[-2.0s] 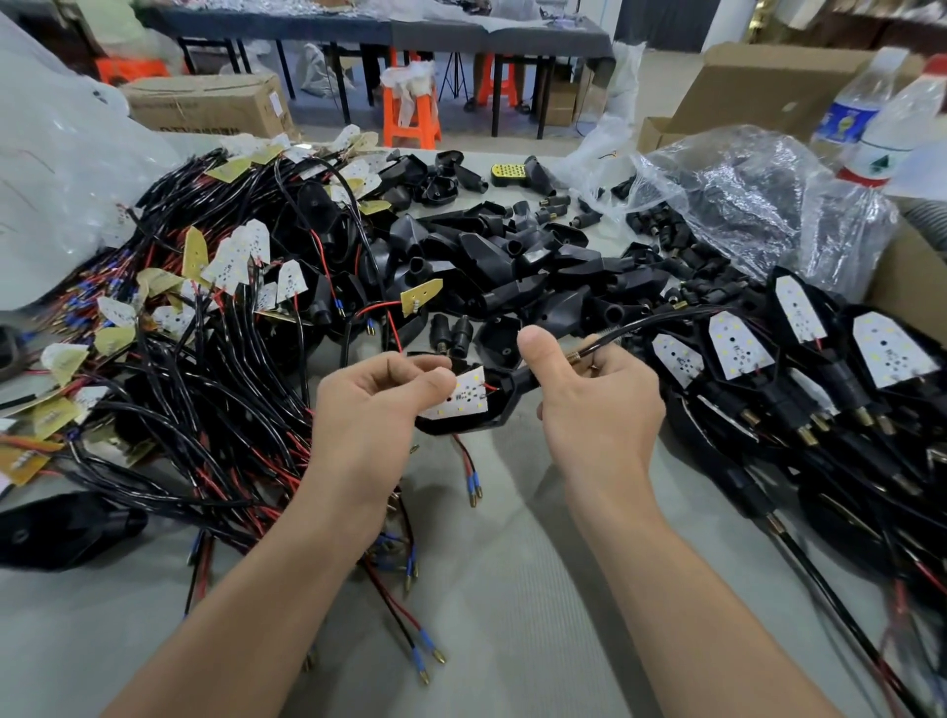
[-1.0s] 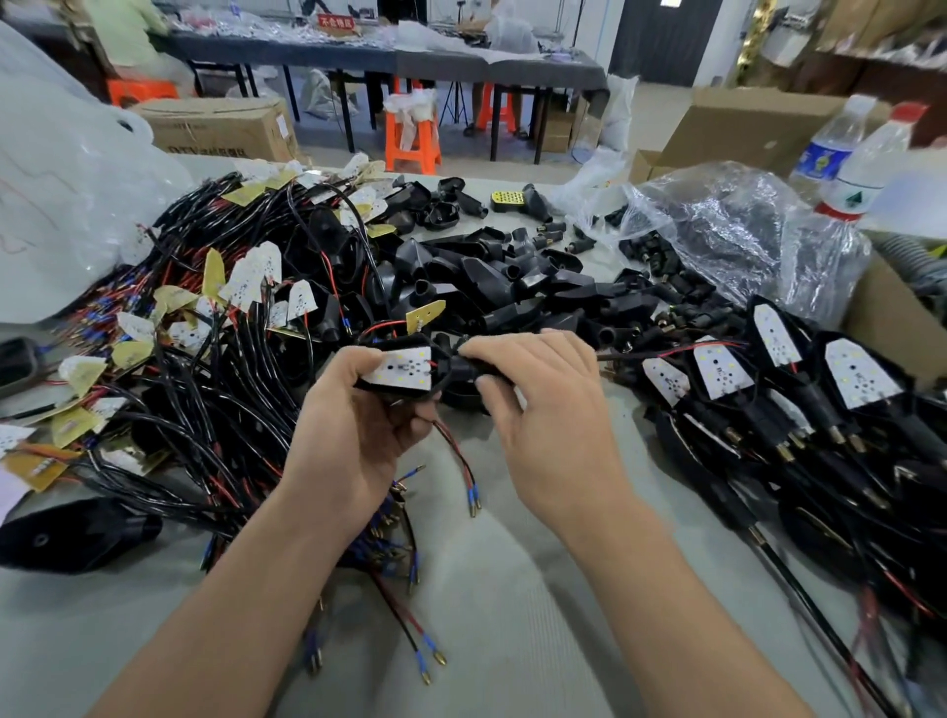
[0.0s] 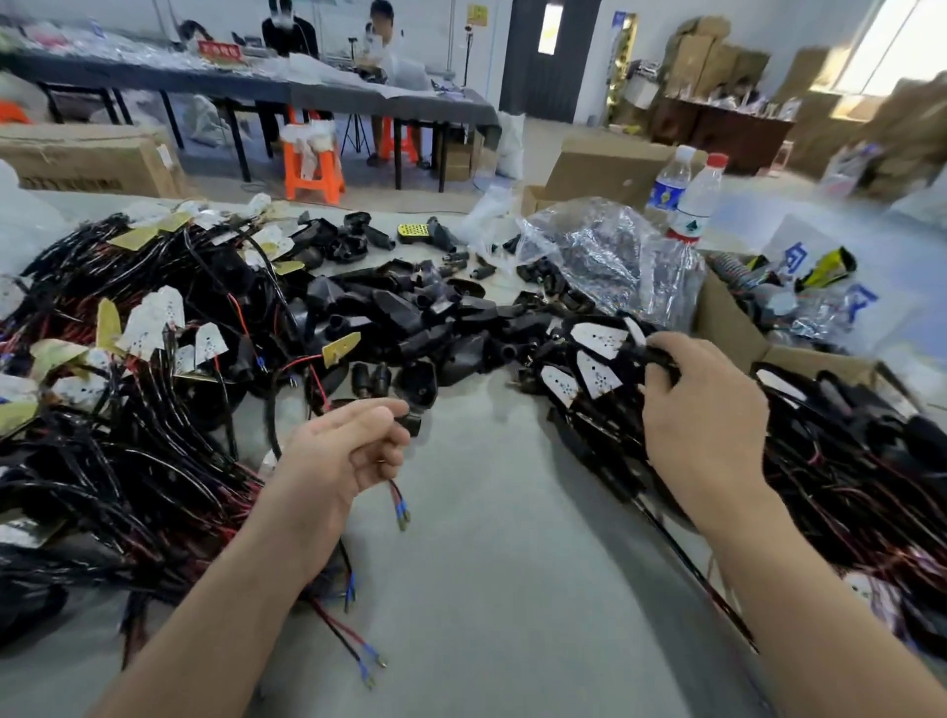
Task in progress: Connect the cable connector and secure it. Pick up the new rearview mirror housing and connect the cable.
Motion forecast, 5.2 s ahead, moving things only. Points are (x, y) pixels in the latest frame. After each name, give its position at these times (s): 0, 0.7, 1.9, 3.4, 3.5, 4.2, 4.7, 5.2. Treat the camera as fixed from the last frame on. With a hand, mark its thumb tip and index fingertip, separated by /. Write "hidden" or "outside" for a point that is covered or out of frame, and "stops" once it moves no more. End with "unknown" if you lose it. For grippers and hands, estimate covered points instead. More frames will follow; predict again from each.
assembled black housing with LED board and cable: (607, 342) (537, 465) stops
black plastic mirror housing: hidden hidden (234, 388) (331, 407) (343, 408) (376, 410) (382, 402) (382, 415)
black cable with white LED board: hidden hidden (337, 427) (443, 295) (476, 308) (500, 353) (488, 350) (459, 384)
left hand: (389, 415)/(411, 413) (391, 451)/(361, 395) (260, 388)/(248, 371) (318, 403)/(375, 380) (330, 400)/(382, 385) (368, 412)/(380, 390) (367, 395)/(388, 380) (371, 390)/(405, 411)
right hand: (658, 367)/(651, 344) (444, 459)/(430, 413) (376, 478)/(372, 448) (508, 359)/(501, 347) (505, 364)/(501, 349) (429, 383)/(419, 380) (412, 399)/(411, 394) (374, 431)/(382, 426)

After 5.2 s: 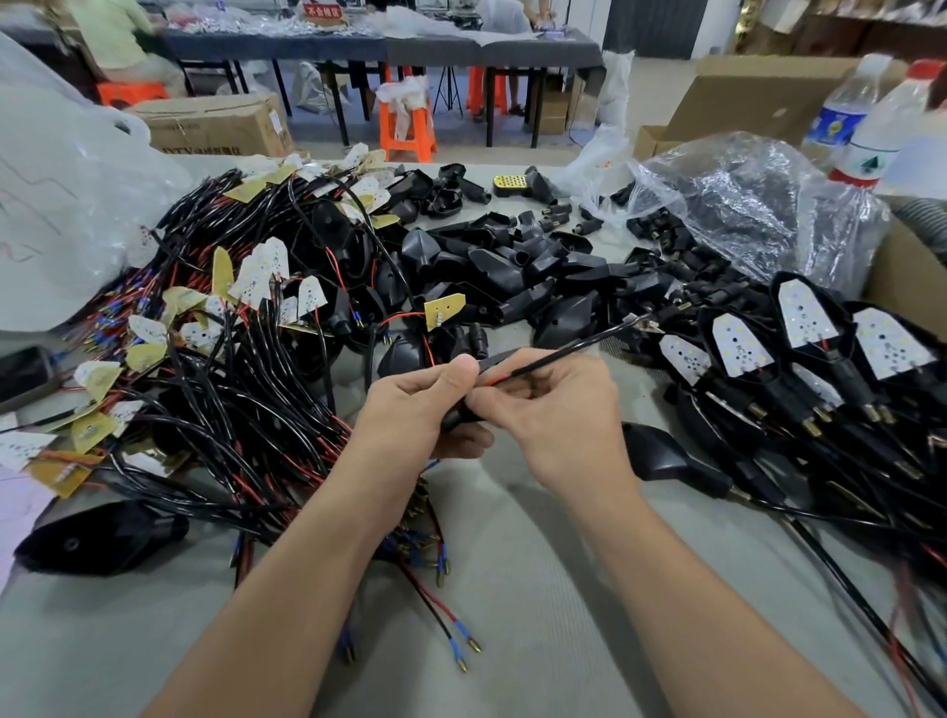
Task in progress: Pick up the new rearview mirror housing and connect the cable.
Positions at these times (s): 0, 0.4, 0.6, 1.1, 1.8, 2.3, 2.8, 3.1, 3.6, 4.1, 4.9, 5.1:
black plastic mirror housing: (481, 379) (518, 362) (513, 325) (575, 349) (558, 323) (548, 337) (535, 363) (534, 363) (509, 368) (538, 366) (556, 369) (564, 375)
black cable with white LED board: (570, 349) (630, 339) (632, 343) (652, 356) (606, 303) (497, 346) (490, 354) (482, 359) (466, 367) (572, 347) (569, 359) (568, 363)
left hand: (471, 350)/(506, 376) (466, 380)/(482, 360) (450, 371)/(464, 344) (391, 357)/(426, 343) (394, 375)/(427, 372) (464, 423)/(491, 404) (457, 405)/(487, 349) (478, 412)/(500, 339) (494, 386)/(489, 351) (497, 348)/(487, 335) (525, 382)/(533, 341) (512, 367)/(508, 320)
right hand: (471, 396)/(480, 391) (494, 362)/(545, 372) (505, 339)/(534, 316) (533, 371)/(520, 348) (600, 329)/(603, 317) (545, 368)/(570, 305) (551, 379)/(556, 377) (557, 388)/(545, 384) (532, 395)/(519, 387) (572, 371)/(575, 349) (549, 369)/(585, 348) (545, 379)/(541, 361)

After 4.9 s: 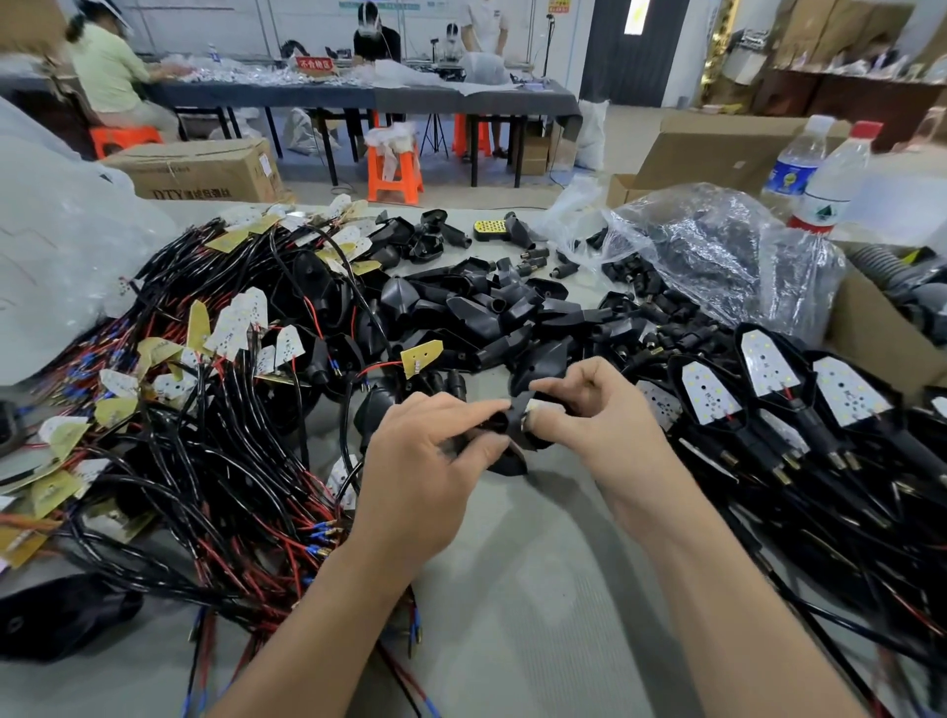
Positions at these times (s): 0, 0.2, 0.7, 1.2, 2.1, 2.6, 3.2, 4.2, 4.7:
black plastic mirror housing: (530, 420) (538, 426) (521, 458) (502, 478) (412, 656) (462, 651) (472, 656) (481, 673) (484, 674)
black cable with white LED board: (542, 410) (541, 414) (514, 450) (501, 488) (497, 539) (582, 584) (580, 577) (596, 565) (601, 572)
black plastic mirror housing: (507, 462) (507, 462) (507, 462) (507, 462) (507, 462) (507, 462) (489, 444) (507, 462) (507, 462)
black connector stem with threaded tip: hidden hidden hidden hidden hidden hidden hidden (440, 358) (444, 413)
left hand: (499, 434)/(506, 394) (486, 420)/(481, 373) (467, 393)/(483, 380) (390, 374)/(421, 368) (551, 496)/(560, 548) (473, 464)/(483, 402) (449, 418)/(467, 401) (452, 362)/(448, 350) (459, 427)/(469, 409)
right hand: (523, 420)/(558, 398) (519, 430)/(515, 412) (490, 456)/(489, 438) (481, 502)/(502, 509) (556, 387)/(541, 387) (546, 398)/(525, 413) (534, 424)/(511, 408) (540, 407)/(520, 401) (530, 411)/(515, 414)

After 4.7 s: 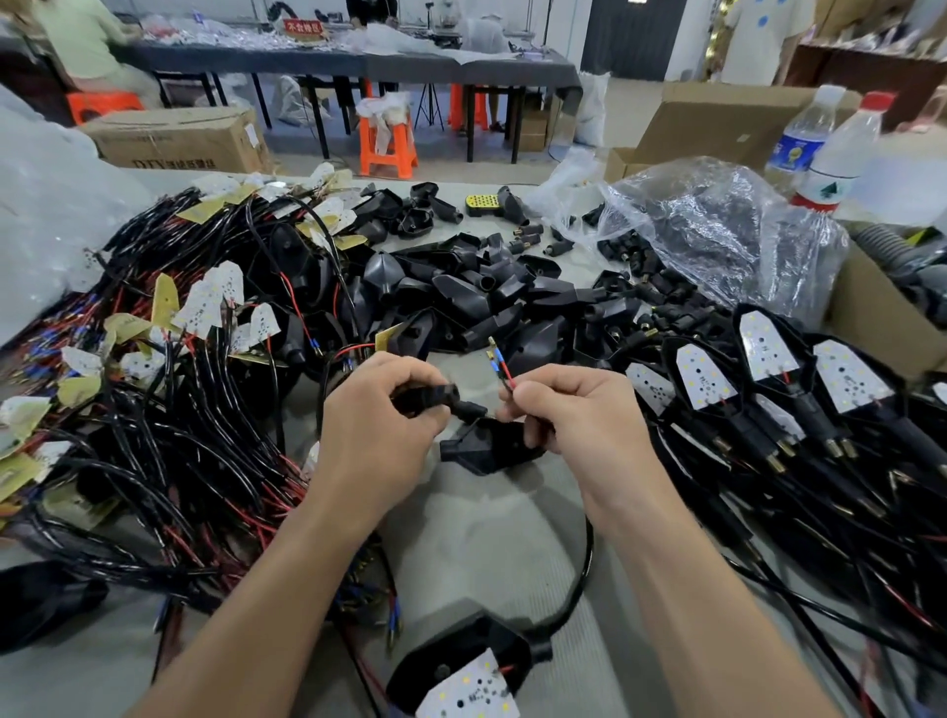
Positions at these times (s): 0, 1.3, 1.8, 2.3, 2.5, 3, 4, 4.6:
black plastic mirror housing: (462, 666) (467, 697) (471, 698) (471, 703) (474, 698) (476, 697) (480, 713) (473, 717)
black cable with white LED board: (586, 563) (577, 552) (581, 554) (558, 553) (570, 551) (572, 542) (546, 553) (539, 539)
black connector stem with threaded tip: (426, 397) (433, 392) (447, 401) (441, 398) (449, 405) (443, 402) (479, 396) (484, 388)
left hand: (442, 411)/(452, 392) (448, 397)/(472, 372) (449, 407)/(481, 378) (452, 401)/(476, 367) (457, 403)/(486, 377) (449, 416)/(459, 350) (456, 383)/(447, 354) (452, 370)/(473, 364)
right hand: (517, 395)/(500, 399) (515, 392)/(535, 380) (507, 404)/(523, 392) (498, 404)/(492, 391) (499, 410)/(508, 387) (507, 407)/(532, 380) (498, 393)/(511, 400) (502, 385)/(517, 402)

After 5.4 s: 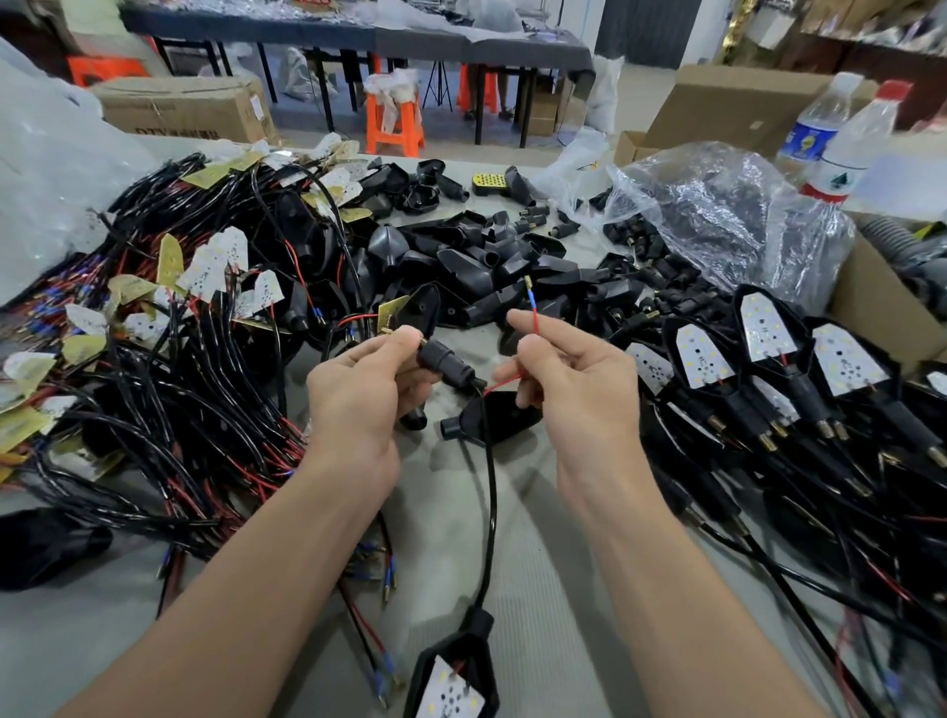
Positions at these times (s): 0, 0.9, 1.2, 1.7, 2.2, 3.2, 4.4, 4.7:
black cable with white LED board: (491, 511) (464, 497) (454, 500) stops
black connector stem with threaded tip: (445, 364) (428, 355) (431, 356) (434, 360) (450, 363) (435, 350) (446, 366) (439, 357)
left hand: (411, 331)/(416, 337) (396, 331)/(397, 346) (396, 334)/(396, 346) (397, 337)/(395, 349) (408, 331)/(415, 347) (396, 322)/(403, 337) (416, 337)/(411, 352) (407, 330)/(404, 343)
right hand: (524, 344)/(508, 319) (509, 345)/(504, 317) (494, 366)/(489, 360) (501, 381)/(491, 387) (503, 388)/(498, 394) (496, 369)/(489, 363) (473, 377)/(479, 382) (476, 371)/(465, 384)

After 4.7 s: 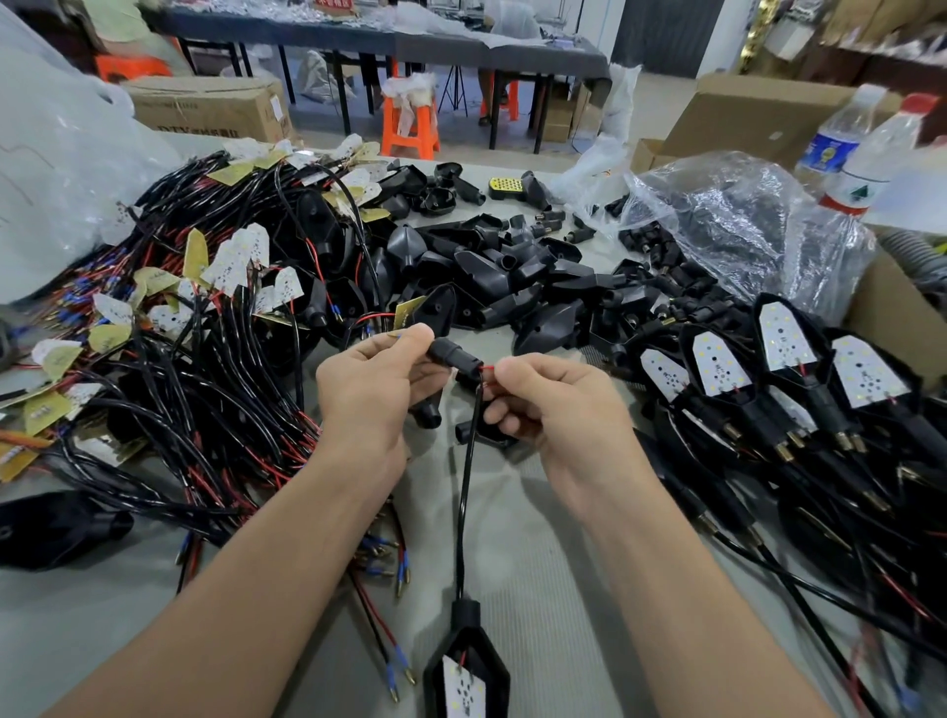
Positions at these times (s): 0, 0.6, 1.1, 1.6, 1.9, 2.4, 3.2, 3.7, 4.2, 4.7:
black plastic mirror housing: (466, 677) (465, 675) (465, 678) (450, 679) (455, 666) (458, 670) (507, 692) (488, 629) (475, 515) (469, 393)
black cable with white LED board: (463, 503) (471, 506) (472, 505) (511, 511) (544, 509) (534, 523) (540, 564) (487, 506) (504, 448) (644, 310)
black connector stem with threaded tip: (456, 357) (463, 362) (453, 355) (450, 362) (472, 360) (443, 364) (447, 389) (444, 422) (520, 365) (599, 339)
left hand: (425, 329)/(422, 342) (433, 331)/(438, 339) (428, 324)/(432, 334) (428, 324)/(437, 329) (435, 328)/(447, 328) (420, 322)/(421, 322) (419, 300)/(428, 309) (305, 270)/(312, 274) (347, 267)/(372, 281) (482, 373)/(494, 360)
right hand: (493, 371)/(483, 384) (492, 372)/(498, 364) (484, 380)/(480, 379) (466, 390)/(465, 388) (493, 377)/(511, 374) (469, 403)/(465, 393) (429, 426)/(464, 448) (433, 458)/(466, 486) (492, 410)/(492, 419) (542, 344)/(538, 350)

